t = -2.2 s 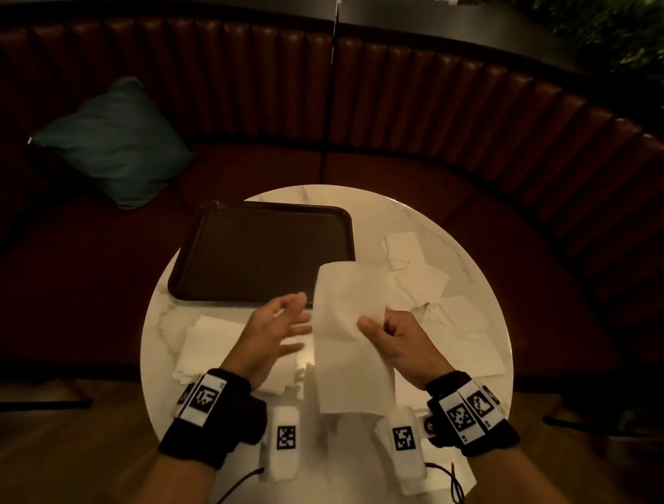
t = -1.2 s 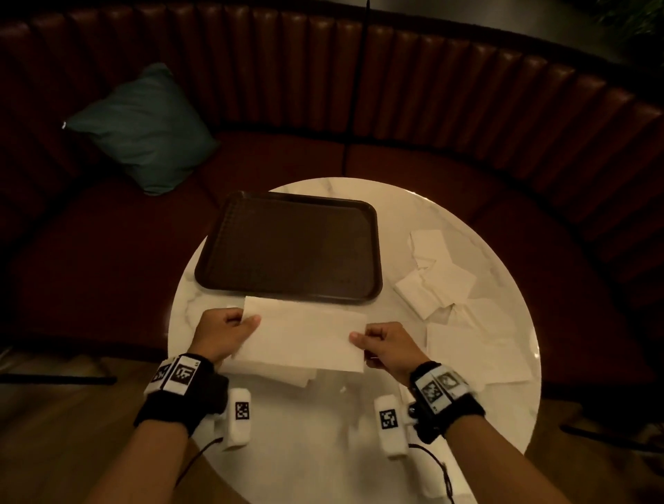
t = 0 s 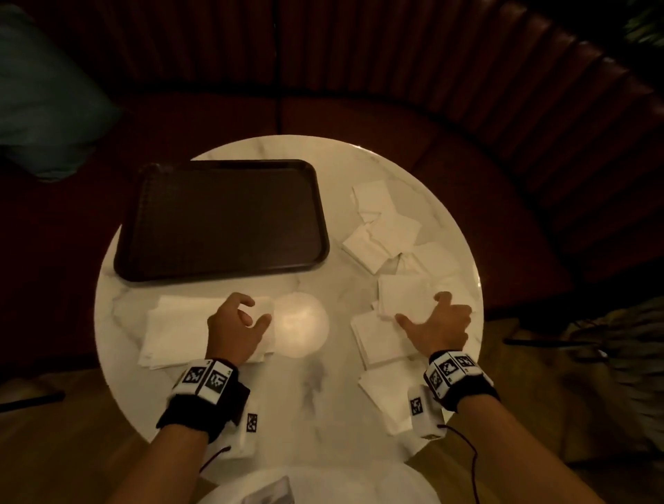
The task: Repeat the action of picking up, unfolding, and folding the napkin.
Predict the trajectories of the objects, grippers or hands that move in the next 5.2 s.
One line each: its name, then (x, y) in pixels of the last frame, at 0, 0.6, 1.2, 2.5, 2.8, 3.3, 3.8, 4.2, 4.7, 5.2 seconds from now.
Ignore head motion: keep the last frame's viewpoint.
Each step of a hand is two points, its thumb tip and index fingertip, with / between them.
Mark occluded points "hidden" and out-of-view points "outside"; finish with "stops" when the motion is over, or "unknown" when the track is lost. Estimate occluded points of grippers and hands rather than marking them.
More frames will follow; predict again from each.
white paper napkin: (405, 297) (394, 294) (300, 328) (247, 328) (238, 330) (187, 320) (189, 337) stops
white paper napkin: hidden hidden hidden hidden hidden (382, 305) (382, 305) (389, 310) (320, 268) (301, 267)
left hand: (269, 316)/(255, 307) (293, 323)/(283, 315) (300, 312)/(295, 289) (248, 295)/(249, 272) (209, 280)/(212, 276) (158, 320)/(156, 333) (174, 319)/(149, 314) (212, 312)/(187, 304) (314, 290)/(306, 270) (295, 287)/(290, 276)
right hand: (396, 316)/(435, 300) (403, 303)/(404, 296) (309, 305)/(303, 283) (291, 285)/(289, 273) (288, 318)/(286, 299) (259, 312)/(267, 328) (353, 306)/(379, 295) (373, 333)/(383, 328) (338, 260)/(350, 249) (337, 281)/(345, 265)

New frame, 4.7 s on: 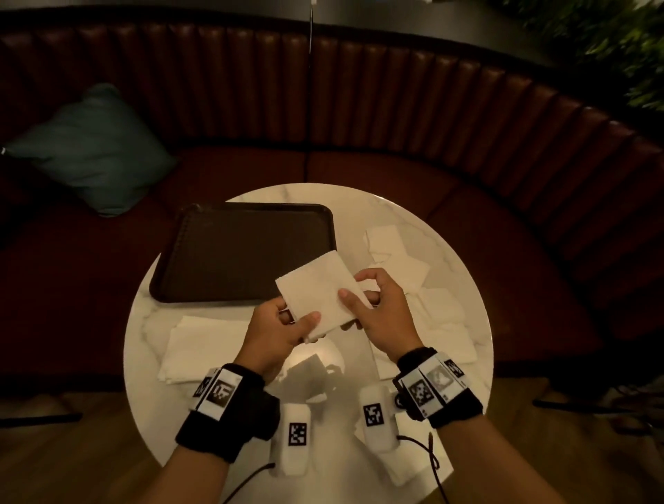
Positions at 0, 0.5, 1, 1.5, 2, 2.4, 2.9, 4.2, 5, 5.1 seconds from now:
white paper napkin: (323, 293) (306, 290) (300, 294) (293, 309) (286, 300) (289, 273) (264, 312) (219, 347) stops
left hand: (318, 315)/(312, 297) (301, 311)/(298, 300) (296, 310)/(286, 291) (294, 315)/(272, 289) (304, 304)/(294, 290) (306, 299)/(279, 263) (245, 299)/(247, 291) (188, 347)/(169, 359) (368, 424)/(352, 400) (359, 417)/(351, 413)
right hand: (341, 288)/(353, 280) (338, 305)/(346, 293) (334, 298)/(340, 297) (327, 311)/(324, 302) (325, 321)/(326, 307) (318, 314)/(336, 279) (305, 335)/(303, 342) (301, 335)/(312, 335) (390, 416)/(404, 395) (386, 407)/(395, 386)

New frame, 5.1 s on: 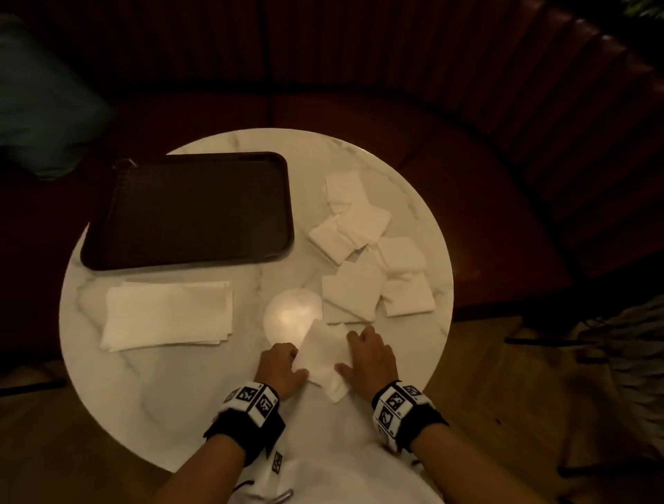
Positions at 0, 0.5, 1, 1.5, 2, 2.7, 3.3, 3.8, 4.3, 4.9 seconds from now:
white paper napkin: (324, 353) (281, 353) (195, 340) (82, 247) (62, 249) (27, 310) (98, 298) (110, 292) (109, 309) (109, 309)
white paper napkin: hidden hidden (293, 349) (293, 349) (293, 349) (293, 349) (293, 349) (293, 349) (302, 354) (278, 335)
left hand: (309, 372)/(301, 368) (291, 345)/(295, 341) (260, 309)/(260, 301) (234, 283)/(243, 273) (244, 282)/(247, 273) (197, 355)/(210, 326) (124, 297)/(119, 301) (135, 305)/(122, 315) (224, 337)/(214, 328) (280, 339)/(274, 291)
right hand: (338, 361)/(350, 339) (311, 343)/(309, 302) (294, 317)/(295, 305) (274, 266)/(276, 263) (258, 270)/(261, 267) (239, 256)/(248, 253) (212, 306)/(221, 322) (228, 293)/(239, 304) (317, 374)/(322, 326) (295, 338)/(302, 326)

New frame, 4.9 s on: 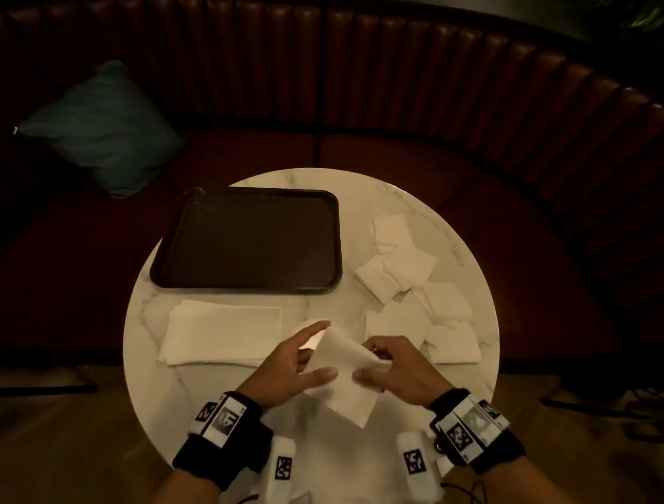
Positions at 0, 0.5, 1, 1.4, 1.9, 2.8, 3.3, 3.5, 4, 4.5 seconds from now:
white paper napkin: (345, 374) (299, 344) (300, 368) (270, 340) (215, 344) (185, 306) (201, 334) stops
white paper napkin: (400, 322) (400, 322) (400, 322) (400, 322) (400, 322) (400, 322) (400, 322) (400, 322) (402, 324) (399, 297)
left hand: (340, 377)/(333, 327) (295, 324)/(302, 312) (256, 300)/(281, 281) (273, 288)/(272, 279) (189, 346)/(187, 353) (192, 320)/(164, 310) (203, 370)/(210, 303) (205, 377)/(205, 302) (246, 384)/(221, 304) (338, 326)/(326, 281)
right hand: (351, 377)/(357, 366) (341, 326)/(327, 299) (332, 309)/(334, 332) (308, 363)/(305, 340) (272, 336)/(290, 355) (222, 362)/(231, 291) (237, 375)/(231, 306) (278, 318)/(313, 279) (400, 352)/(405, 335) (417, 295)/(418, 302)

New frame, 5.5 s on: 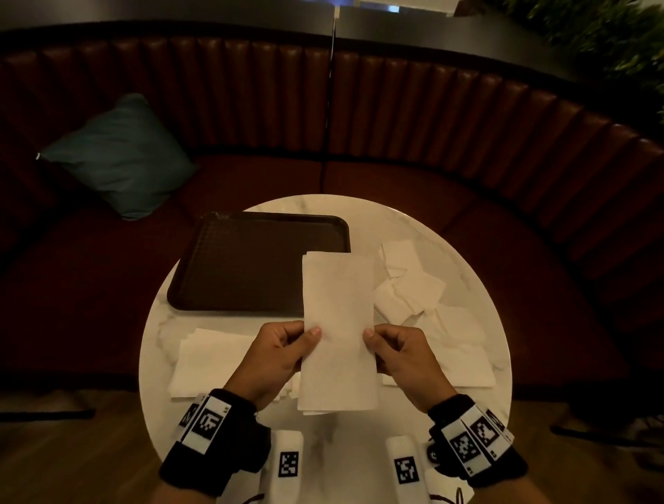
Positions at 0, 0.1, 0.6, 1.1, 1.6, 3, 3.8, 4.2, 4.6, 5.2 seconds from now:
white paper napkin: (339, 331) (339, 336) (340, 346) (265, 344) (240, 373) (232, 385) (214, 369) stops
white paper napkin: (397, 367) (397, 367) (397, 367) (397, 367) (397, 367) (397, 367) (405, 363) (397, 381) (378, 391) (353, 339)
left hand: (316, 329)/(332, 329) (318, 330)/(332, 333) (321, 350)/(323, 348) (246, 340)/(247, 331) (196, 374)/(191, 377) (245, 387)/(240, 396) (377, 372)/(370, 372) (366, 393)/(353, 392) (352, 388)/(342, 377) (328, 334)/(359, 314)
right hand: (367, 330)/(357, 344) (363, 329)/(352, 341) (366, 307)/(351, 315) (301, 355)/(303, 362) (276, 350)/(281, 353) (270, 340)/(274, 325) (384, 392)/(407, 370) (380, 414)/(402, 381) (382, 444)/(385, 426) (376, 322)/(368, 308)

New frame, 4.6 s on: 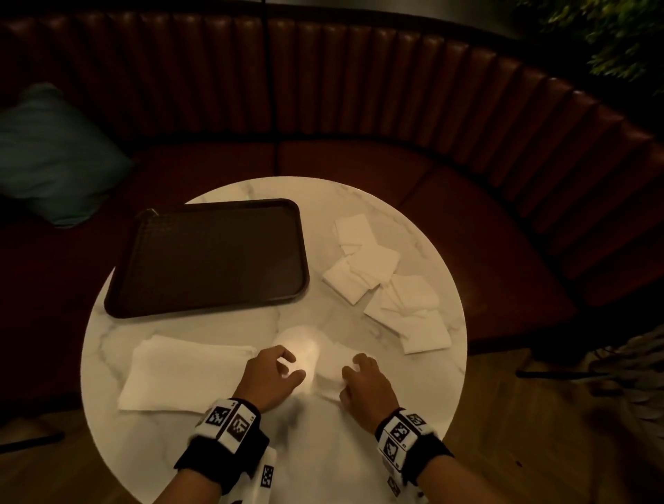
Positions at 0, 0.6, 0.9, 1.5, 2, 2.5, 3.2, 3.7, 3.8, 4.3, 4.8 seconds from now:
white paper napkin: (336, 369) (277, 326) (268, 342) (275, 345) (244, 349) (177, 379) (177, 376) (185, 367) stops
left hand: (306, 371)/(296, 362) (240, 327)/(288, 299) (271, 323)/(275, 307) (268, 342)/(276, 334) (241, 334)/(243, 319) (136, 378)/(134, 377) (156, 380)/(162, 408) (199, 375)/(200, 382) (201, 376)/(197, 392) (308, 337)/(302, 336) (316, 328)/(308, 329)
right hand: (345, 419)/(347, 401) (313, 304)/(301, 290) (283, 329)/(289, 323) (300, 296)/(293, 298) (266, 324)/(267, 341) (224, 370)/(234, 379) (194, 378)/(212, 328) (205, 353)/(217, 325) (226, 329)/(241, 304) (377, 290)/(386, 276) (371, 280)/(381, 246)

